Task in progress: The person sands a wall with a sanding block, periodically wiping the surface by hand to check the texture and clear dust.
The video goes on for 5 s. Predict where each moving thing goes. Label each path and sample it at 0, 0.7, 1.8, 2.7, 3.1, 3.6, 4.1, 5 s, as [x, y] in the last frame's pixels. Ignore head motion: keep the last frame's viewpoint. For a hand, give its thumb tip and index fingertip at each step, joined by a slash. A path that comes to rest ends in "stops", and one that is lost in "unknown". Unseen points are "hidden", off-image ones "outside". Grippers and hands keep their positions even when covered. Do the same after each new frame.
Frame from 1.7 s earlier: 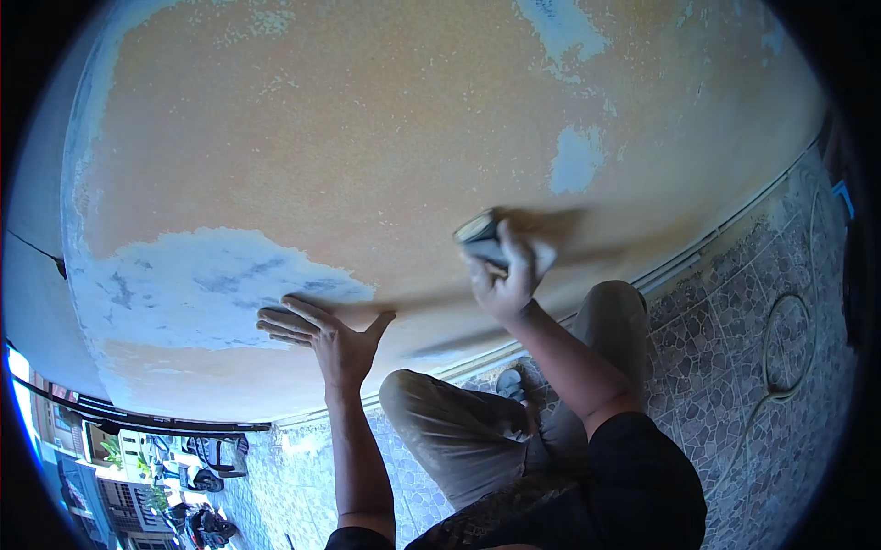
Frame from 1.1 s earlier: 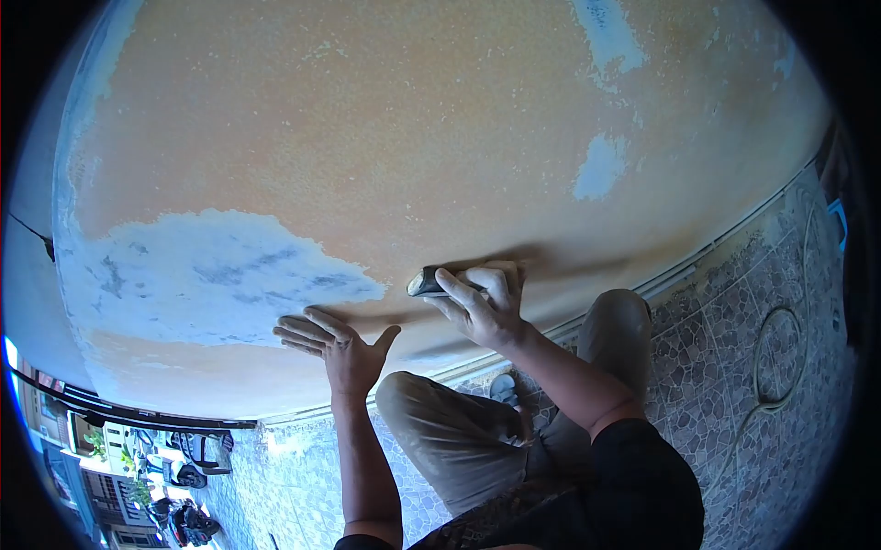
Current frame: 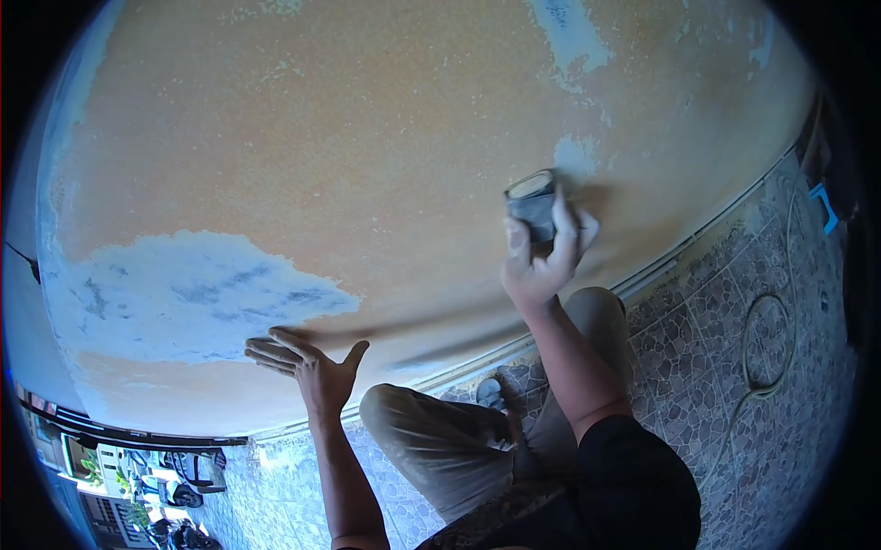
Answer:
sandpaper-wrapped sanding block: [533, 205] [443, 262] [440, 264] [425, 293] [420, 300] [417, 298] [417, 292] [494, 247]
left hand: [365, 343]/[264, 331] [387, 328]/[294, 300] [377, 336]/[292, 305] [383, 324]/[280, 302] [365, 308]/[256, 289] [363, 300]/[260, 284] [314, 291]/[221, 296] [181, 322]/[143, 331]
right hand: [515, 217]/[559, 188] [441, 276]/[469, 240] [435, 283]/[453, 253] [421, 306]/[425, 287] [420, 309]/[426, 292] [414, 312]/[423, 290] [417, 307]/[432, 280] [466, 259]/[509, 230]

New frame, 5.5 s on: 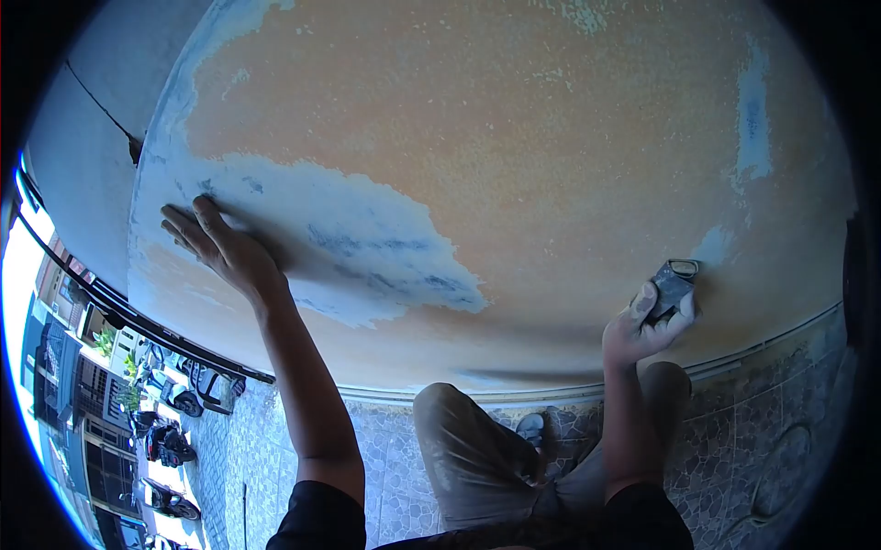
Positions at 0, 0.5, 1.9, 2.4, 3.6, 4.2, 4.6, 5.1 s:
sandpaper-wrapped sanding block: [672, 289] [643, 288] [535, 312] [534, 308] [691, 281] [591, 301] [664, 282] [686, 275]
left hand: [199, 205]/[169, 210] [213, 193]/[159, 170] [488, 310]/[456, 269] [452, 296]/[420, 251] [442, 292]/[385, 251] [444, 302]/[393, 268] [343, 245]/[261, 220] [331, 241]/[247, 209]
right hand: [649, 289]/[676, 281] [619, 290]/[661, 277] [520, 324]/[544, 308] [517, 323]/[548, 305] [665, 275]/[697, 273] [565, 306]/[614, 292] [636, 284]/[684, 273] [663, 275]/[699, 268]

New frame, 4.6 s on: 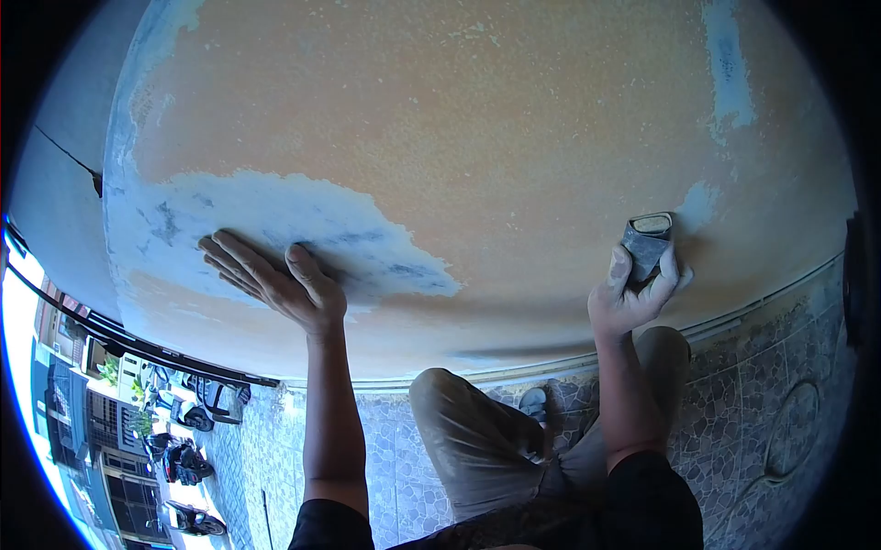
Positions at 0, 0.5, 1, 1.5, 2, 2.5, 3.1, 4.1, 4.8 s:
sandpaper-wrapped sanding block: [647, 246] [670, 237] [707, 227] [714, 224] [653, 230] [589, 262] [533, 283] [505, 299] [676, 235]
left hand: [302, 245]/[222, 232] [289, 243]/[206, 224] [447, 304]/[386, 255] [446, 328]/[393, 271] [468, 323]/[401, 275] [474, 320]/[398, 279] [472, 324]/[396, 290] [458, 314]/[351, 279] unknown
right hand: [617, 251]/[669, 235] [646, 239]/[684, 229] [683, 229]/[713, 223] [685, 220]/[724, 217] [622, 241]/[676, 217] [569, 274]/[608, 253] [527, 295]/[560, 271] [498, 311]/[516, 291] [623, 245]/[667, 221]

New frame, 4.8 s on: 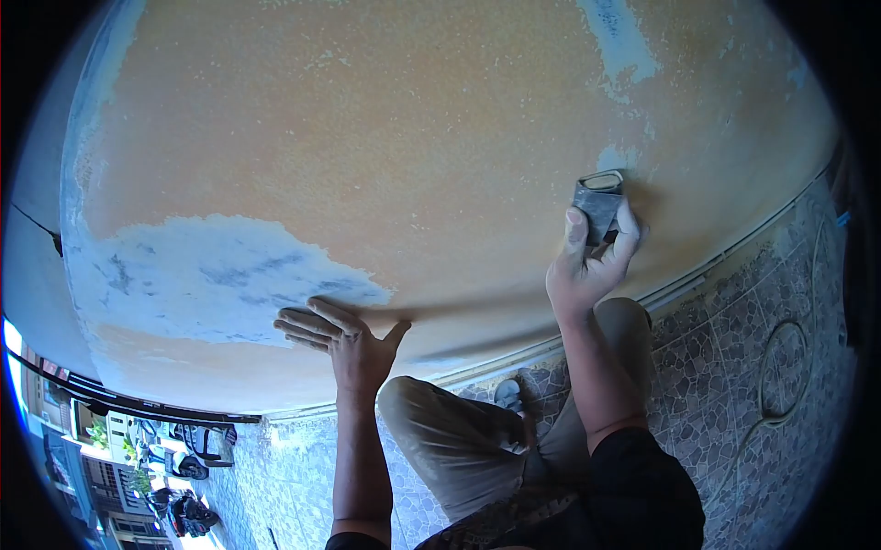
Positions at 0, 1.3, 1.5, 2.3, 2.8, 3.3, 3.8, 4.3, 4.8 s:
sandpaper-wrapped sanding block: [599, 205] [617, 181] [552, 227] [575, 213] [572, 212] [593, 214] [594, 219] [618, 206] [573, 226]
right hand: [544, 224]/[588, 193] [589, 191]/[633, 171] [523, 240]/[572, 214] [542, 226]/[595, 197] [548, 218]/[598, 192] [545, 227]/[599, 201] [569, 222]/[604, 207] [568, 218]/[618, 198] [546, 236]/[593, 212]

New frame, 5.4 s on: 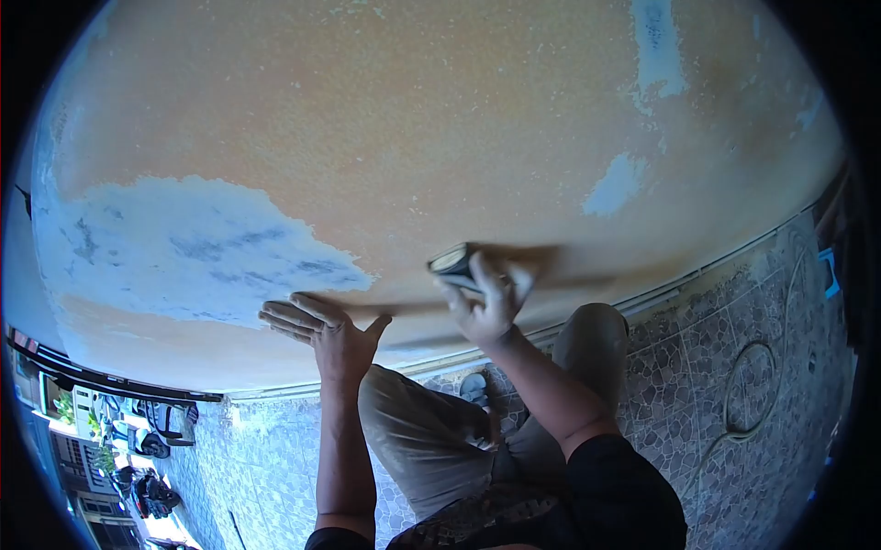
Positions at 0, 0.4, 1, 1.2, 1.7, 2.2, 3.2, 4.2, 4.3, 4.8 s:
sandpaper-wrapped sanding block: [458, 268] [602, 212] [488, 256] [444, 273] [483, 248] [587, 206] [678, 151] [610, 191] [482, 272] [480, 268]
left hand: [386, 315]/[286, 298] [383, 321]/[293, 299] [386, 316]/[290, 302] [377, 337]/[281, 298] [404, 313]/[291, 284] [401, 326]/[312, 281] [396, 345]/[355, 326] stops
right hand: [443, 282]/[476, 253] [571, 220]/[613, 207] [471, 269]/[510, 244] [436, 290]/[454, 264] [468, 267]/[502, 237] [560, 211]/[610, 195] [652, 144]/[675, 133] [580, 187]/[625, 173] [503, 262]/[533, 233] [488, 275]/[510, 243]

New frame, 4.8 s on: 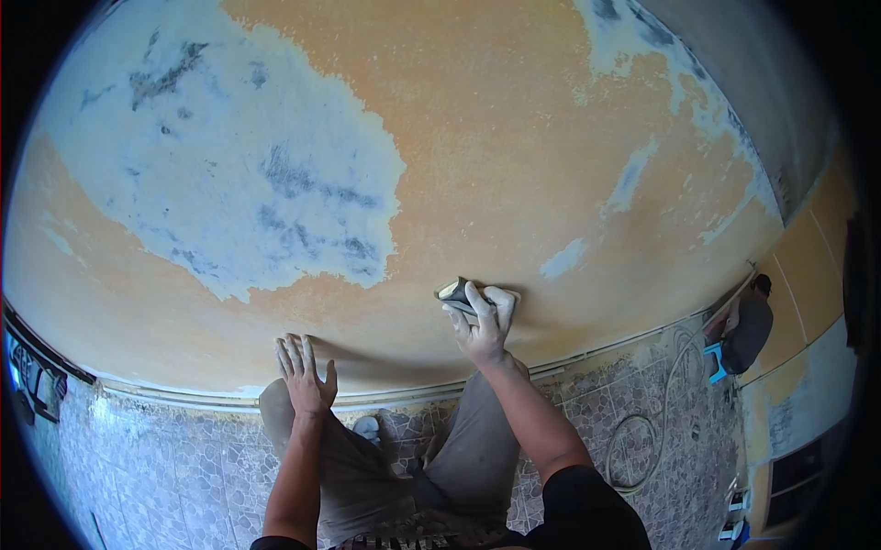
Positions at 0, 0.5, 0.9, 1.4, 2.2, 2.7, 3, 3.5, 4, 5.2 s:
sandpaper-wrapped sanding block: [461, 296] [562, 251] [579, 203] [561, 198] [521, 227] [503, 241] [605, 217] [438, 381] [603, 276] [694, 57]
left hand: [328, 364]/[302, 334] [332, 367]/[302, 335] [331, 364]/[300, 333] [334, 369]/[301, 335] [330, 365]/[301, 334] [342, 377]/[311, 348] [357, 377]/[329, 350] [465, 29]/outside [418, 15]/outside outside
right hand: [462, 303]/[492, 280] [552, 248]/[593, 230] [594, 198]/[631, 182] [547, 206]/[587, 176] [510, 241]/[538, 209] [490, 255]/[520, 219] [591, 212]/[618, 204] [425, 389]/[437, 374] [601, 278]/[603, 262] [691, 56]/[710, 56]

